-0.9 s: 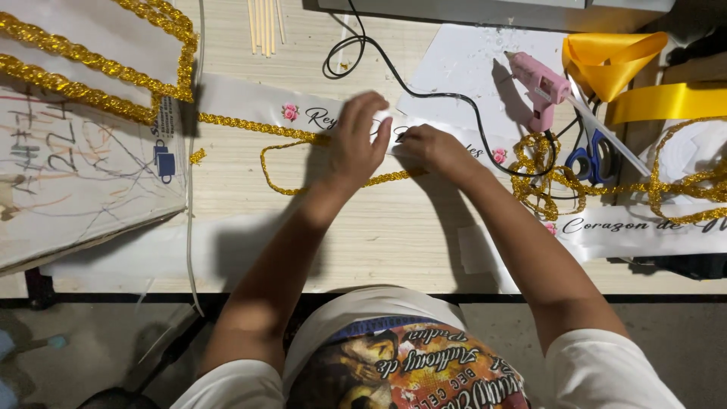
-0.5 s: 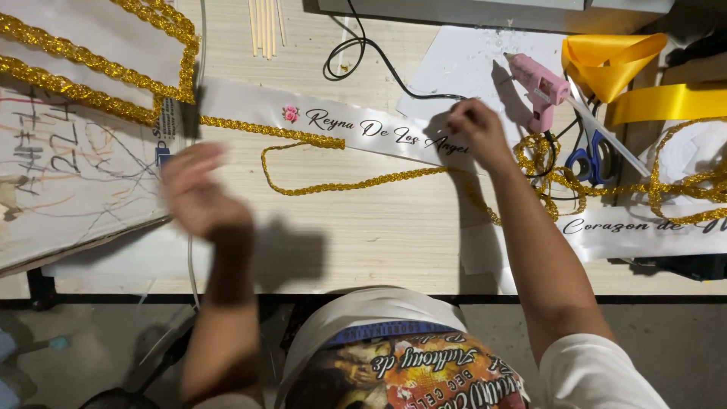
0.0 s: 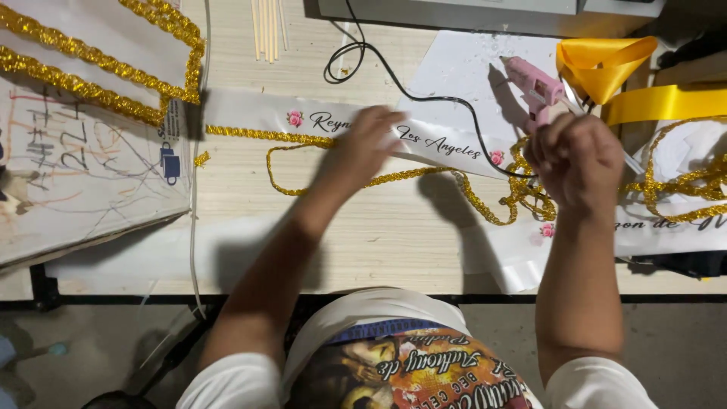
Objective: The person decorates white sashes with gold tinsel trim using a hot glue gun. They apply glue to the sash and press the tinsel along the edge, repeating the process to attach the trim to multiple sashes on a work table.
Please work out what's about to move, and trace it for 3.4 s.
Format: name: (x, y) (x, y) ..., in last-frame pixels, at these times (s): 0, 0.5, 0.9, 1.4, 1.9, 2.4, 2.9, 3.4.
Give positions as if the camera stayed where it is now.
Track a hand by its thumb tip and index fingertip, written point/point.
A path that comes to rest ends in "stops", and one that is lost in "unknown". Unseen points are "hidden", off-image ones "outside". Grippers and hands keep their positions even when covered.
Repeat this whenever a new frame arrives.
white sash lettered Reyna De Los Angeles: (389, 134) (391, 134) (380, 133) (394, 125) (370, 132) stops
long gold tinsel trim: (392, 177) (392, 177) (392, 177) (392, 177) (381, 169) (361, 164) (339, 180) (366, 220)
left hand: (397, 143)/(398, 117) (455, 196)/(455, 178) (463, 182)/(451, 135) (347, 168)/(341, 140) (278, 141)/(269, 128) (274, 134)/(268, 127) (266, 158)/(256, 148) (365, 207)/(365, 199)
right hand: (580, 135)/(565, 154) (477, 172)/(474, 168) (426, 170)/(424, 153) (458, 170)/(456, 164) (515, 166)/(511, 164) (402, 197)/(394, 182) (322, 192)/(319, 184) (384, 171)/(371, 181)

